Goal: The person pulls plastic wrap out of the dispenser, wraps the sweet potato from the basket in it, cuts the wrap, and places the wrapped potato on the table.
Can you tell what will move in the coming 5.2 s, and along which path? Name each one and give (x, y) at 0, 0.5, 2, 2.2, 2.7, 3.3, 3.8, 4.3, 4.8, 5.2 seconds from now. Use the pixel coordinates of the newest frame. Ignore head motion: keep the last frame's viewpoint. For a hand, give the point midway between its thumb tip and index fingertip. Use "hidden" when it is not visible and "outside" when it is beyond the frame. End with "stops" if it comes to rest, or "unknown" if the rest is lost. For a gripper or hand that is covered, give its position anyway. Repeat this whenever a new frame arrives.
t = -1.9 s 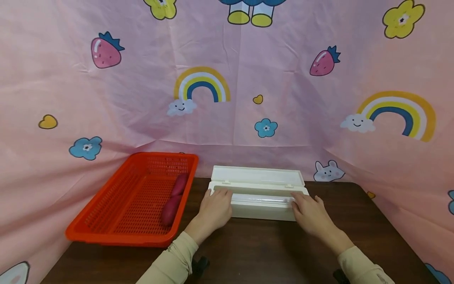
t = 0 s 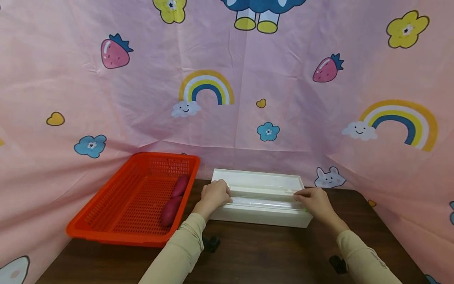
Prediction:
clear plastic wrap sheet: (262, 200) (263, 200) (263, 197) (264, 196) (265, 195) (265, 194) (265, 192) stops
left hand: (225, 200) (225, 197) (224, 186) (224, 186) (225, 185) (225, 183) (224, 182) (224, 179) (225, 176) (225, 174)
right hand: (286, 196) (287, 195) (289, 189) (290, 188) (291, 186) (293, 184) (293, 181) (294, 179) (295, 177) (298, 176)

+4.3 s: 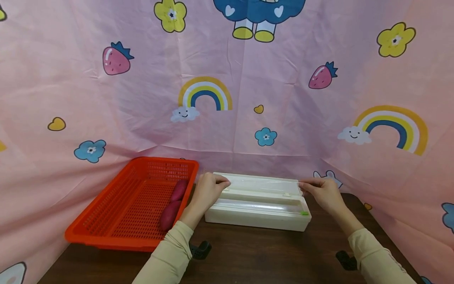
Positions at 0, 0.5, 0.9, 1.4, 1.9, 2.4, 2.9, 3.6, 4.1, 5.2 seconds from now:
clear plastic wrap sheet: (263, 194) (263, 193) (265, 192) (265, 191) (265, 191) (265, 189) (266, 188) (267, 187) (267, 186) (267, 192)
left hand: (223, 182) (224, 180) (223, 178) (223, 175) (222, 174) (222, 171) (222, 169) (222, 165) (223, 164) (220, 173)
right hand: (291, 182) (293, 180) (295, 180) (295, 178) (296, 176) (297, 173) (299, 173) (302, 171) (304, 169) (310, 180)

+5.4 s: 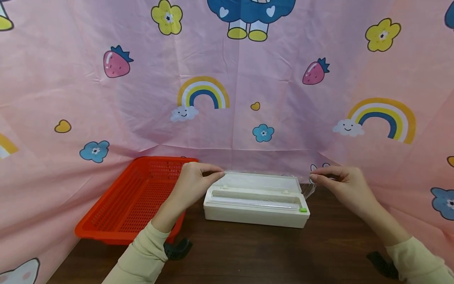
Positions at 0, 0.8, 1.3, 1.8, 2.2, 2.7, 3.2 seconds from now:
clear plastic wrap sheet: (264, 188) (258, 214) (256, 240) (256, 248) (255, 249) stops
left hand: (218, 173) (209, 209) (207, 248) (208, 269) (204, 271) stops
right hand: (303, 176) (299, 222) (297, 261) (293, 281) outside stops

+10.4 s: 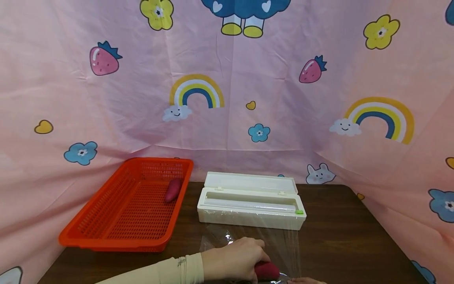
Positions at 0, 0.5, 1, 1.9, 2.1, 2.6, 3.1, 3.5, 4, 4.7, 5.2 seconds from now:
purple sweet potato: (264, 271) (263, 269) (264, 269) (258, 264) (257, 263) (255, 259) (248, 261) stops
clear plastic wrap sheet: (266, 243) (268, 244) (265, 244) (251, 242) (249, 244) (247, 246) (243, 249) (239, 250) (241, 249) (242, 247) (245, 245)
left hand: (255, 275) (257, 273) (256, 273) (255, 270) (255, 267) (254, 261) (214, 264) (199, 276) (202, 275) (213, 270) (223, 266)
right hand: outside (281, 283) (279, 282) (256, 263) (252, 266) (252, 265) (252, 262) stops

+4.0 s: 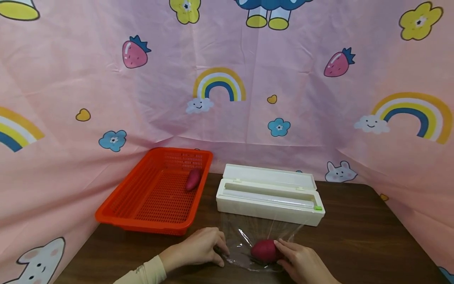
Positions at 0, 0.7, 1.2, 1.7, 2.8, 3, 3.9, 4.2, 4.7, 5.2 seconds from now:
purple sweet potato: (265, 251) (266, 251) (265, 251) (267, 251) (267, 247) (268, 246) (267, 244) stops
clear plastic wrap sheet: (258, 239) (260, 237) (263, 236) (267, 235) (267, 231) (267, 230) (268, 229) stops
left hand: (220, 260) (231, 256) (240, 254) (248, 250) (254, 256) (257, 251) (257, 245) (259, 247) (256, 247) (254, 244)
right hand: (269, 251) (268, 251) (268, 252) (267, 252) (267, 248) (267, 247) (263, 243) (262, 241) (262, 238) (265, 237)

